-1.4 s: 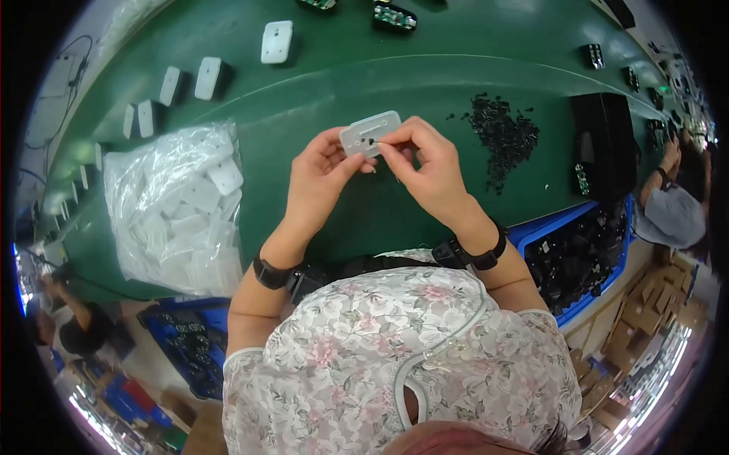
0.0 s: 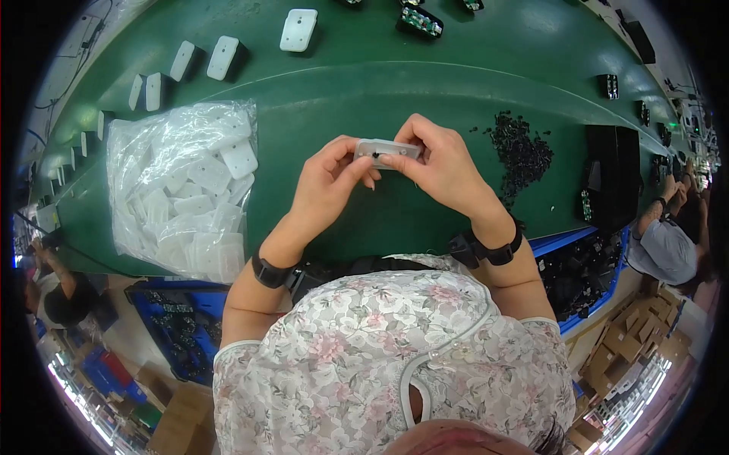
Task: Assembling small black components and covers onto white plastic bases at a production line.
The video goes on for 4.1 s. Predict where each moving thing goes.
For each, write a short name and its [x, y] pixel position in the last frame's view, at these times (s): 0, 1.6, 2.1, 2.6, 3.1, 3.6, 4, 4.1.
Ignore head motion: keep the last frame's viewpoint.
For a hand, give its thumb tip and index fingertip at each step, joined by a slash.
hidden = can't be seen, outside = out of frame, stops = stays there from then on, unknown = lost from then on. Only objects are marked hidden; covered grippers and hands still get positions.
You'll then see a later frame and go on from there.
white plastic cover: [386, 152] hidden [338, 148] [344, 155] [356, 145] hidden hidden hidden
black housing with circuit board: [351, 1] [376, 149] [387, 171] [440, 111] [393, 121] [365, 144] stops
small black plastic pin: [376, 155] hidden hidden [343, 150] [365, 141] hidden hidden hidden
left hand: [369, 158]/[373, 155] [375, 187]/[374, 117] [379, 204]/[395, 145] [365, 169]/[326, 143] [332, 156]/[340, 116] [317, 164]/[348, 133] [342, 173]/[347, 133] [346, 170]/[347, 130]
right hand: [387, 159]/[404, 149] [399, 163]/[394, 159] [394, 174]/[377, 110] [420, 135]/[440, 94] [414, 139]/[404, 113] [381, 155]/[363, 134] [385, 147]/[362, 128] [385, 143]/[362, 124]

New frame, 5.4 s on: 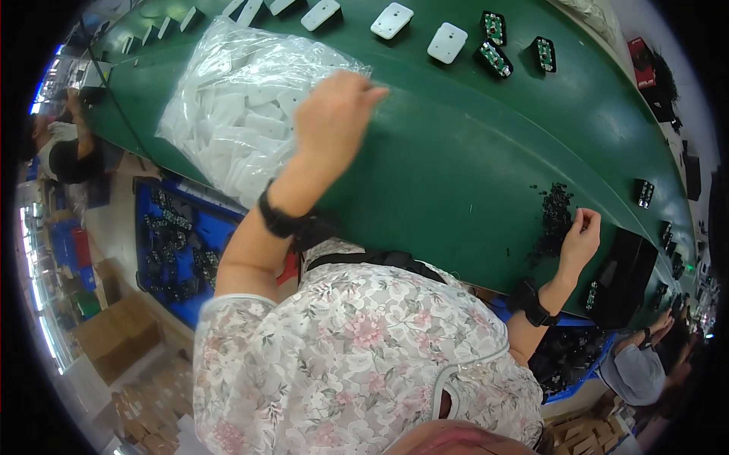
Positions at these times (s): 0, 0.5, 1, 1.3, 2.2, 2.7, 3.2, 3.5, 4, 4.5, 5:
white plastic cover: hidden [319, 135] [322, 136] [444, 164] [488, 156] [490, 157] [485, 162] [482, 173] [441, 140] [455, 143] [453, 141]
black housing with circuit board: [493, 59] [493, 59] [493, 59] [493, 59] [493, 59] [493, 59] [493, 59] [493, 59] [494, 45] [543, 124] [479, 141]
small black plastic pin: hidden hidden hidden [500, 162] [487, 164] [481, 164] [479, 165] [460, 153] [432, 137] [447, 138] hidden
left hand: [380, 91]/[360, 82] [308, 107]/[294, 92] [308, 116]/[296, 109] [433, 152]/[435, 134] [468, 161]/[473, 139] [469, 165]/[475, 158] [473, 165]/[469, 164] [468, 175]/[464, 170] [420, 123]/[428, 118] [454, 168]/[447, 122] [426, 136]/[464, 114]
right hand: [578, 209]/[580, 211] [568, 190]/[570, 183] [533, 163]/[532, 163] [510, 158]/[507, 157] [496, 172]/[502, 171] [488, 171]/[495, 173] [503, 170]/[518, 164] [477, 180]/[492, 175] [481, 70]/[497, 42] [537, 127]/[551, 105] [482, 156]/[486, 129]

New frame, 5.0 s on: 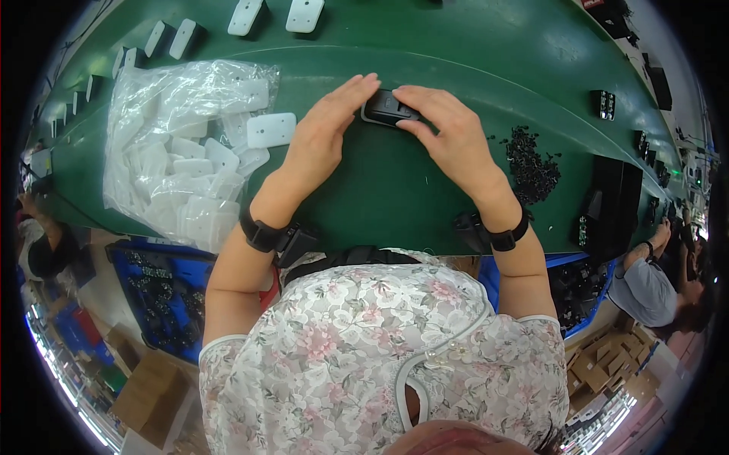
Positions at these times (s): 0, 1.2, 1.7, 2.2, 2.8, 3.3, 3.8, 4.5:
white plastic cover: [366, 116] [393, 48] [382, 17] stops
white plastic cover: [271, 130] hidden hidden [263, 129] [362, 121] [393, 130] [397, 123] [397, 138]
left hand: [343, 118]/[373, 84] [364, 47]/[357, 36] [372, 15]/[354, 21] [259, 128]/[247, 104] [355, 129]/[355, 108] [387, 138]/[391, 120] [378, 138]/[385, 128] [385, 141]/[383, 137]
right hand: [407, 121]/[401, 91] [506, 98]/[509, 82] [548, 149]/[553, 145] [536, 128]/[535, 122] [411, 127]/[411, 121] [405, 131]/[409, 126] [403, 134]/[410, 130] [398, 147]/[408, 135]

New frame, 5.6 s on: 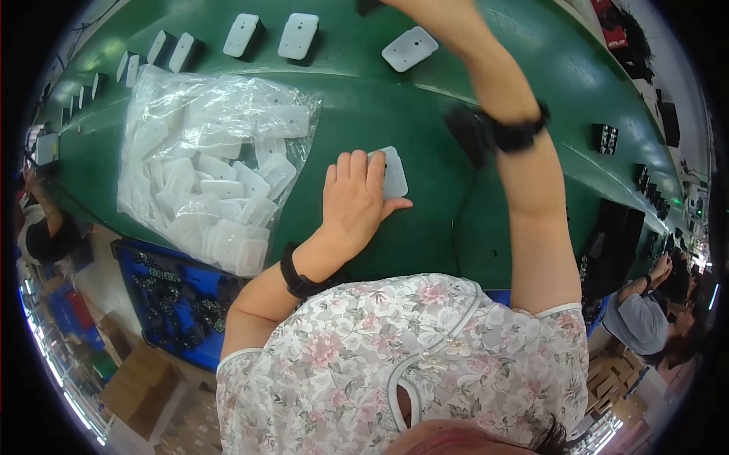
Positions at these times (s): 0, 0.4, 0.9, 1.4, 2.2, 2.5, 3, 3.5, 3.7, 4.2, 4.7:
white plastic cover: [390, 172] [379, 148] [409, 179] [405, 170] hidden hidden [434, 68] [422, 69] [410, 66] stops
black housing with circuit board: [369, 6] [482, 154] [418, 161] [421, 175] [405, 182] [410, 176] hidden hidden hidden hidden hidden
small black plastic pin: hidden [377, 142] [412, 182] hidden hidden hidden hidden hidden hidden hidden hidden
left hand: [404, 201]/[382, 155] [390, 177]/[374, 126] [375, 174]/[400, 140] [384, 176]/[408, 139] [373, 191]/[404, 170] [393, 190]/[406, 155] [423, 64]/[417, 69] [419, 68]/[386, 56] [387, 128]/[368, 118] [266, 152]/[263, 130] [269, 125]/[264, 113]
right hand: outside [484, 164]/[492, 139] [428, 178]/[431, 153] [436, 190]/[437, 167] [428, 199]/[415, 176] [431, 178]/[418, 157] [513, 145]/[524, 132] [521, 193]/[524, 192] [525, 187]/[528, 187] [523, 173]/[524, 176] [493, 166]/[491, 160]

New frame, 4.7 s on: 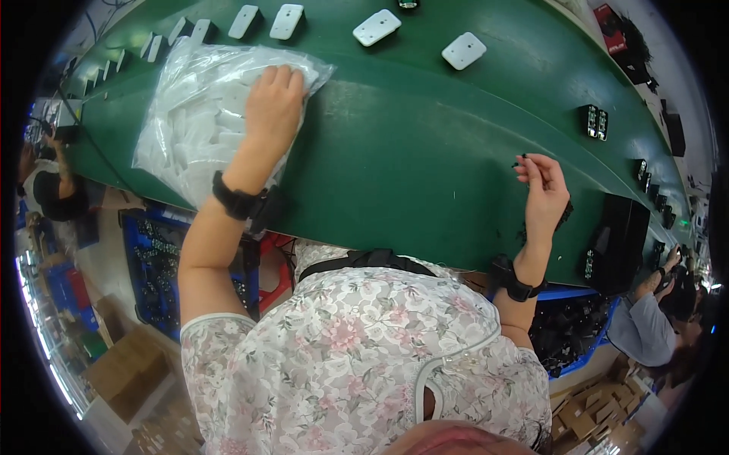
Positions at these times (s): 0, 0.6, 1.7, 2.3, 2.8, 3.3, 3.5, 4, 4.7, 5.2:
white plastic cover: hidden [443, 169] [445, 150] [445, 148] [445, 147] [443, 154] [443, 159] [424, 145] [427, 155] [435, 139]
black housing with circuit board: [408, 2] hidden hidden hidden hidden hidden hidden hidden outside [490, 135]
small black plastic pin: [515, 166] [450, 146] [445, 152] [441, 151] [438, 151] [440, 159] [433, 153] [417, 141] [423, 153] [434, 136]
left hand: [300, 94]/[295, 81] [440, 149]/[449, 141] [431, 152]/[437, 131] [431, 155]/[437, 149] [433, 155]/[438, 151] [433, 152]/[434, 157] [435, 157]/[436, 159] [401, 134]/[408, 128] [438, 181]/[413, 119] [415, 151]/[436, 113]
right hand: [530, 160]/[528, 154] [457, 152]/[458, 147] [455, 162]/[459, 159] [452, 160]/[457, 156] [449, 157]/[454, 158] [458, 157]/[475, 145] [442, 166]/[452, 158] [450, 97]/[454, 84] outside [502, 145]/[512, 125]

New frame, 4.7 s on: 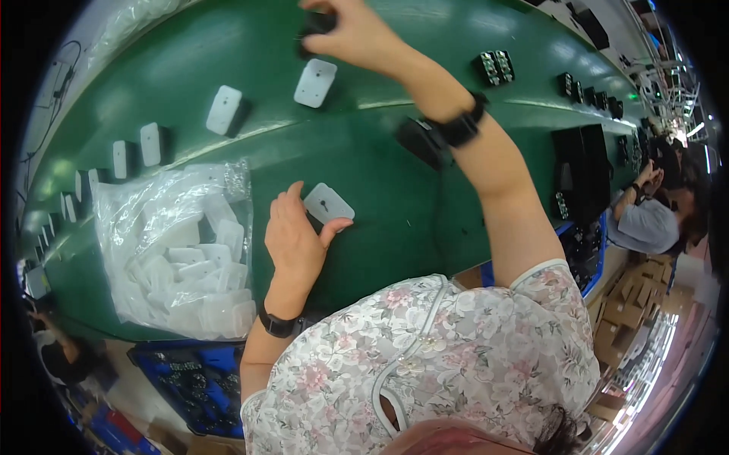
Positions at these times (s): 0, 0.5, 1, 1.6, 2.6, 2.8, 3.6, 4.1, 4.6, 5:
white plastic cover: [329, 205] [337, 186] [322, 204] hidden [330, 89] [332, 85] [337, 78] stops
white plastic cover: hidden hidden hidden hidden hidden hidden hidden hidden [120, 223] [115, 243]
black housing with circuit board: [318, 27] [387, 153] [334, 191] [332, 192] hidden hidden hidden hidden hidden hidden
small black plastic pin: [325, 205] [334, 185] hidden hidden hidden hidden hidden hidden hidden hidden
small black plastic pin: hidden hidden hidden hidden hidden hidden hidden hidden [454, 135] [236, 182]
left hand: [349, 220]/[303, 184] [328, 205]/[323, 167] [305, 211]/[320, 180] [316, 216]/[326, 184] [325, 89]/[324, 96] [325, 86]/[318, 94] [200, 223]/[189, 223] [185, 216]/[176, 210] [125, 231]/[120, 223] [111, 244]/[113, 241]
right hand: [302, 36]/[309, 11] [395, 158]/[393, 137] [349, 194]/[336, 174] [352, 193]/[334, 179] [458, 178]/[467, 151] [452, 191]/[459, 174] [463, 144]/[465, 143] [456, 134]/[463, 135] [457, 131]/[463, 136] [243, 178]/[244, 172]

